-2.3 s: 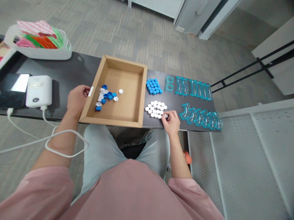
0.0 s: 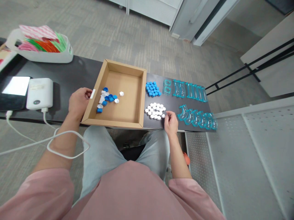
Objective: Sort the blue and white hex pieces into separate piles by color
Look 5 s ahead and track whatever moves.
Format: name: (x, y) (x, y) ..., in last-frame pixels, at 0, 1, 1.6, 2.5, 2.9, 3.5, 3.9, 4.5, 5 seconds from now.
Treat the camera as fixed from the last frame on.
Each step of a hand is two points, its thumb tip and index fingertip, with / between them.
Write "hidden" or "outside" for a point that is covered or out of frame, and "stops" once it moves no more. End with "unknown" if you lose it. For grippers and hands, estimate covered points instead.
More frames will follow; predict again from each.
white hex piece: (117, 101) (134, 95) (166, 115) hidden hidden hidden hidden hidden hidden
white hex piece: (122, 94) (122, 94) (122, 94) (123, 93) (173, 104) (166, 115) hidden hidden hidden
blue hex piece: (115, 97) (115, 97) (115, 97) (115, 97) (115, 97) (115, 97) (115, 97) (137, 91) (157, 96)
right hand: (167, 115)/(163, 111) (132, 96)/(128, 94) (165, 116)/(168, 116) (123, 94)/(120, 92) (171, 104)/(169, 104) (169, 117)/(173, 115) (139, 105)/(138, 103) (138, 95)/(137, 92) (157, 98)/(159, 94)

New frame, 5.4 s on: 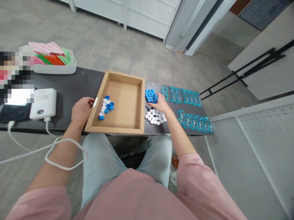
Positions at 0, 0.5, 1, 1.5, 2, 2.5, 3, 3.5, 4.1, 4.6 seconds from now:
blue hex piece: (101, 118) (101, 118) (101, 118) (102, 117) (117, 109) (153, 101) hidden hidden hidden hidden
blue hex piece: hidden hidden hidden hidden (112, 108) (112, 108) (112, 108) (112, 108) (136, 97) (153, 101)
right hand: (148, 104)/(154, 93) (148, 101)/(153, 88) (157, 92)/(158, 87) (105, 121)/(102, 119) (116, 111)/(117, 110) (150, 103)/(152, 99) (143, 100)/(142, 97) (113, 111)/(110, 110) (137, 100)/(135, 96) (154, 104)/(150, 99)

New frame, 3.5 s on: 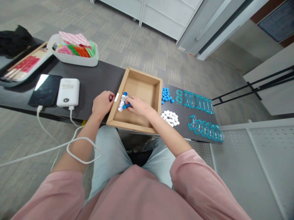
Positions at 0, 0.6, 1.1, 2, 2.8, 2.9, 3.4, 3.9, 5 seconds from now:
blue hex piece: (128, 105) (154, 97) (166, 103) hidden hidden hidden hidden hidden hidden
blue hex piece: (130, 101) (130, 101) (130, 101) (130, 101) (171, 98) (173, 101) (170, 102) (173, 101) hidden
blue hex piece: (125, 94) (125, 94) (125, 94) (125, 94) (125, 94) (125, 94) (125, 94) (125, 94) (154, 91)
right hand: (129, 107)/(126, 106) (155, 100)/(153, 96) (166, 106)/(164, 101) (148, 98)/(147, 94) (170, 96)/(166, 96) (174, 99)/(173, 98) (167, 104)/(169, 103) (137, 98)/(134, 96) (153, 93)/(152, 91)

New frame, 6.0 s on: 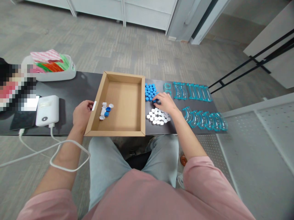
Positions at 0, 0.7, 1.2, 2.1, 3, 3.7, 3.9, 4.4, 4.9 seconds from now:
blue hex piece: (156, 101) (156, 101) (156, 103) (168, 98) (164, 98) (161, 97) (161, 98) (165, 104) (160, 98)
right hand: (155, 104)/(153, 101) (156, 101)/(156, 99) (162, 101)/(160, 101) (165, 99)/(166, 98) (163, 99)/(162, 98) (160, 98)/(159, 98) (161, 99)/(160, 99) (164, 103)/(166, 105) (159, 100)/(160, 97)

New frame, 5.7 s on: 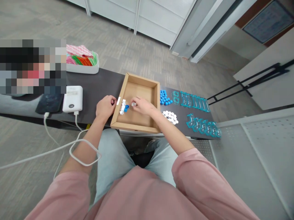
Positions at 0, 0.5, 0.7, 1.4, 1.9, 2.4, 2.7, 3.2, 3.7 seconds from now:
white hex piece: (134, 104) (186, 125) (177, 129) (176, 128) (176, 128) (176, 128) (176, 128) (176, 128) hidden
white hex piece: (122, 112) (122, 112) (122, 112) (122, 112) (124, 114) (174, 115) (188, 131) (177, 127) (177, 126)
right hand: (134, 106)/(129, 105) (183, 124)/(185, 125) (176, 130)/(178, 130) (168, 125)/(170, 125) (125, 115)/(123, 115) (172, 117)/(171, 113) (186, 130)/(188, 130) (175, 129)/(178, 128) (174, 126)/(179, 125)

